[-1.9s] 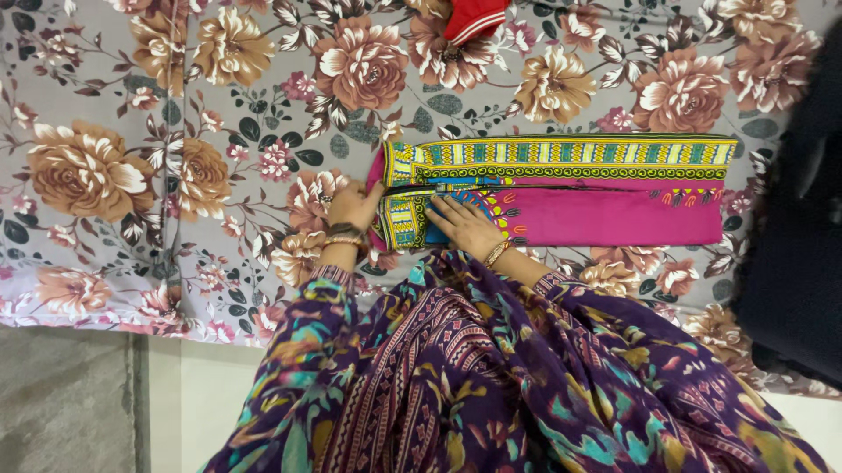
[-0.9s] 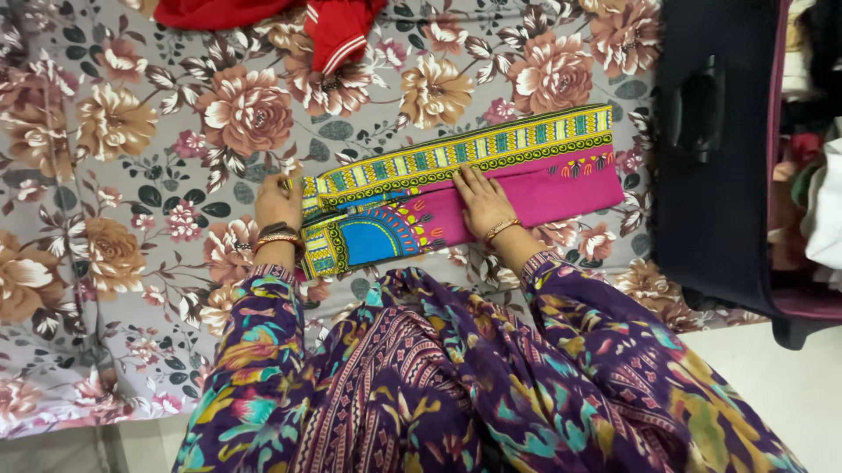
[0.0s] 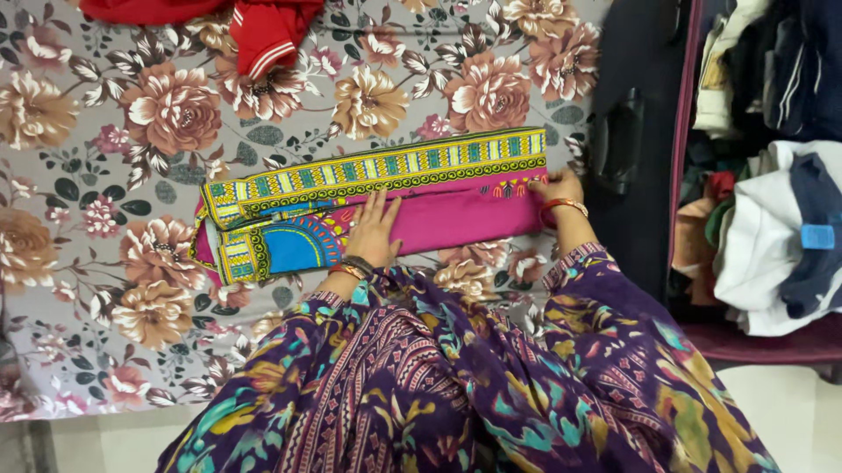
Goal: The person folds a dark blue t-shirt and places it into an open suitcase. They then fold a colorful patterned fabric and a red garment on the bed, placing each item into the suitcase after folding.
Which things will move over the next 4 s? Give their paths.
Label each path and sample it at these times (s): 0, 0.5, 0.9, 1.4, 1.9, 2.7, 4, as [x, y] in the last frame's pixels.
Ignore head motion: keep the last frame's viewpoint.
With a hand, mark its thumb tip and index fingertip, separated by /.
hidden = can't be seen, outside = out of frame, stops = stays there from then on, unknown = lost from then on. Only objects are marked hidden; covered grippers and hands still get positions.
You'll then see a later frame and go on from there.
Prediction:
pink and yellow patterned fabric: [378, 204] [375, 202] [353, 207] [351, 208] [356, 208] [358, 217] [363, 216]
left hand: [398, 243]/[396, 197] [409, 230]/[400, 195] [434, 186]/[424, 177] [438, 198]/[434, 150] [452, 215]/[450, 179] [459, 224]/[452, 185] [466, 243]/[456, 204]
right hand: [532, 185]/[549, 182] [522, 178]/[533, 169] [443, 208]/[446, 187] [483, 225]/[485, 199] [465, 240]/[471, 204] [491, 148]/[485, 136] [466, 229]/[481, 191]

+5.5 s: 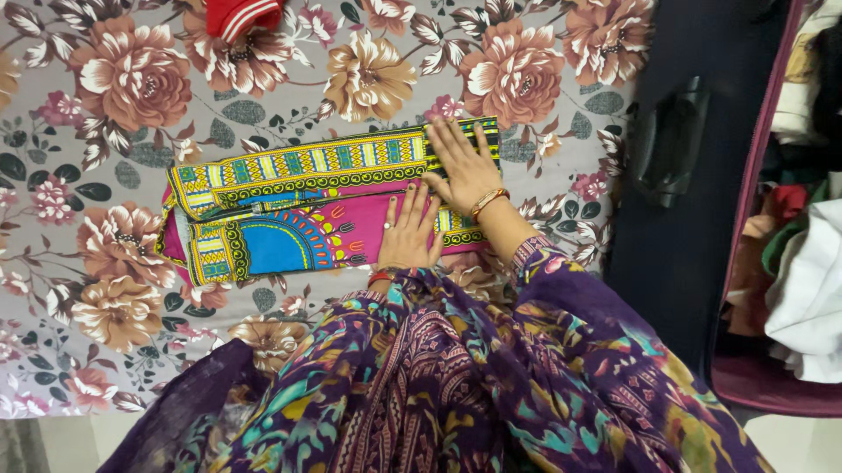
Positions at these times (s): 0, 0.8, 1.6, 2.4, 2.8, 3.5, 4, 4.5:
pink and yellow patterned fabric: [334, 200] [335, 204] [335, 200] [335, 200] [326, 199] [286, 210] [280, 208] [299, 212]
left hand: [442, 234]/[434, 196] [443, 235]/[435, 197] [442, 233]/[437, 193] [441, 232]/[435, 192] [400, 201]/[392, 168] [322, 209]/[302, 174] [345, 213]/[330, 172] [357, 222]/[336, 177]
right hand: [427, 174]/[436, 123] [431, 185]/[433, 140] [470, 169]/[488, 127] [488, 190]/[507, 176] [444, 197]/[457, 175] [382, 241]/[390, 207] [378, 237]/[385, 199] [409, 140]/[393, 124]

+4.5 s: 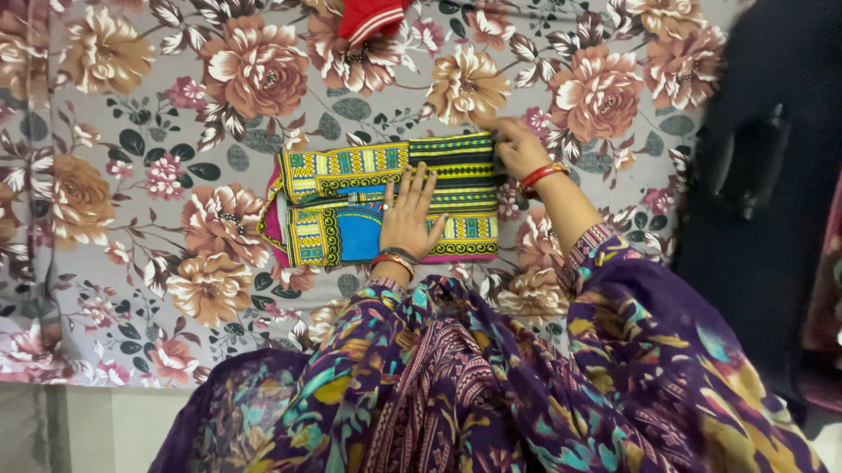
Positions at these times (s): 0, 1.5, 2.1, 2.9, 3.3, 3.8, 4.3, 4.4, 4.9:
left hand: [445, 214]/[432, 169] [446, 213]/[431, 168] [443, 213]/[427, 168] [444, 212]/[427, 167] [443, 210]/[424, 165] [451, 180]/[438, 133] [441, 196]/[426, 153] [440, 198]/[426, 157] [439, 202]/[426, 162]
right hand: [500, 140]/[486, 123] [473, 156]/[495, 113] [477, 188]/[498, 145] [457, 197]/[473, 156] [453, 210]/[470, 171] [452, 209]/[469, 169] [452, 207]/[467, 167] [452, 206]/[468, 166] [451, 183]/[465, 136]

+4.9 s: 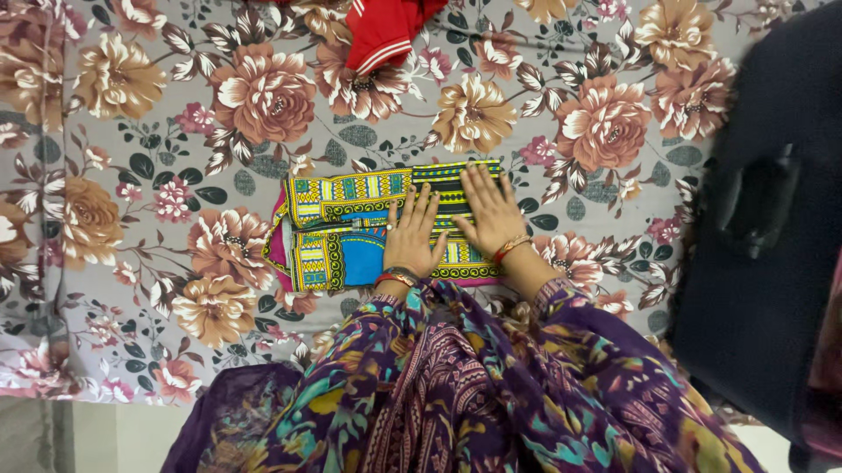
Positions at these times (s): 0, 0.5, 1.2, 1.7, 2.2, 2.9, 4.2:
pink and yellow patterned fabric: [391, 227] [394, 228] [392, 229] [389, 229] [387, 226] [387, 229] [420, 235]
left hand: [446, 232]/[434, 193] [447, 233]/[435, 192] [443, 234]/[432, 195] [442, 239]/[430, 198] [444, 271]/[426, 229] [439, 211]/[408, 170] [447, 278]/[422, 236]
right hand: [458, 214]/[473, 169] [463, 198]/[478, 155] [472, 240]/[491, 200] [474, 257]/[496, 219] [473, 256]/[495, 217] [475, 258]/[496, 220] [510, 223]/[512, 210]

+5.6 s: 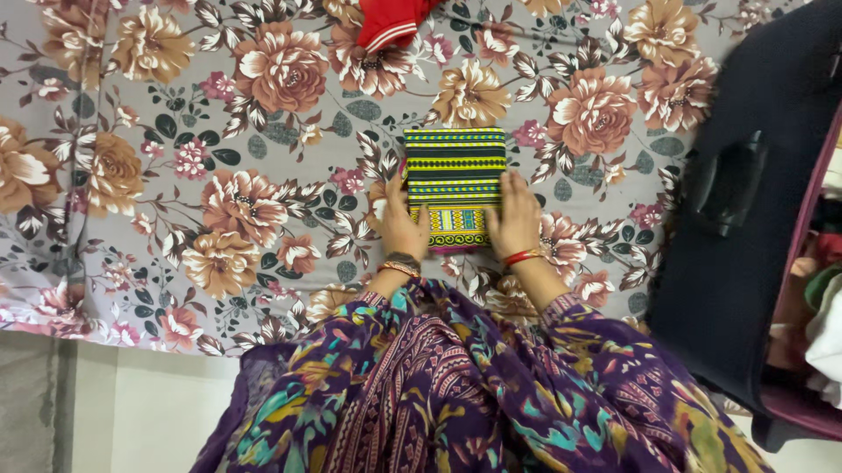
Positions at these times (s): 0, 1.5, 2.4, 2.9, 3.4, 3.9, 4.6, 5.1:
left hand: [423, 208]/[400, 177] [452, 214]/[443, 171] [452, 216]/[443, 174] [453, 215]/[442, 174] [451, 213]/[443, 170] [452, 215]/[443, 172] [482, 222]/[479, 180] [468, 210]/[453, 167]
right hand: [488, 208]/[506, 176] [463, 206]/[479, 165] [449, 156]/[450, 119] [435, 145]/[442, 103] [489, 143]/[517, 109] [495, 193]/[521, 161] [477, 210]/[493, 170] [475, 207]/[494, 168]

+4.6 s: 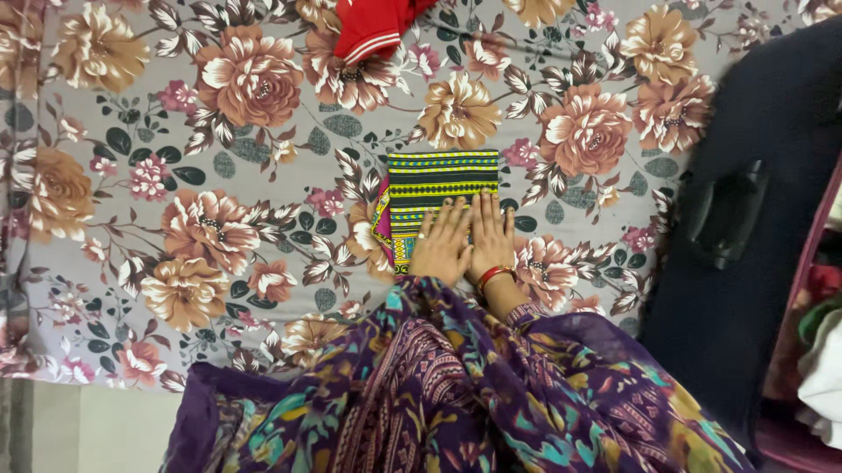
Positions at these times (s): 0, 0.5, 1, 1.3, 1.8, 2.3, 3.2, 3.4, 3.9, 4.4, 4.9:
pink and yellow patterned fabric: [442, 212] [441, 211] [439, 211] [439, 212] [430, 215] [431, 129] [430, 195] [433, 194] [433, 199] [429, 195] [427, 190]
left hand: [468, 251]/[465, 208] [454, 240]/[438, 196] [440, 204]/[416, 162] [419, 186]/[388, 150] [399, 214]/[393, 202] [416, 187]/[414, 161] [405, 257]/[404, 245] [409, 253]/[403, 237] [404, 238]/[405, 227] [396, 256]/[401, 248] [391, 225]/[375, 218]
right hand: [462, 235]/[478, 196] [460, 234]/[479, 195] [460, 236]/[479, 196] [459, 235]/[478, 196] [479, 234]/[503, 200] [518, 256]/[538, 234] [489, 231]/[486, 219] [496, 220]/[498, 214] [495, 222]/[494, 209] [485, 235]/[485, 224] [477, 211]/[496, 201]

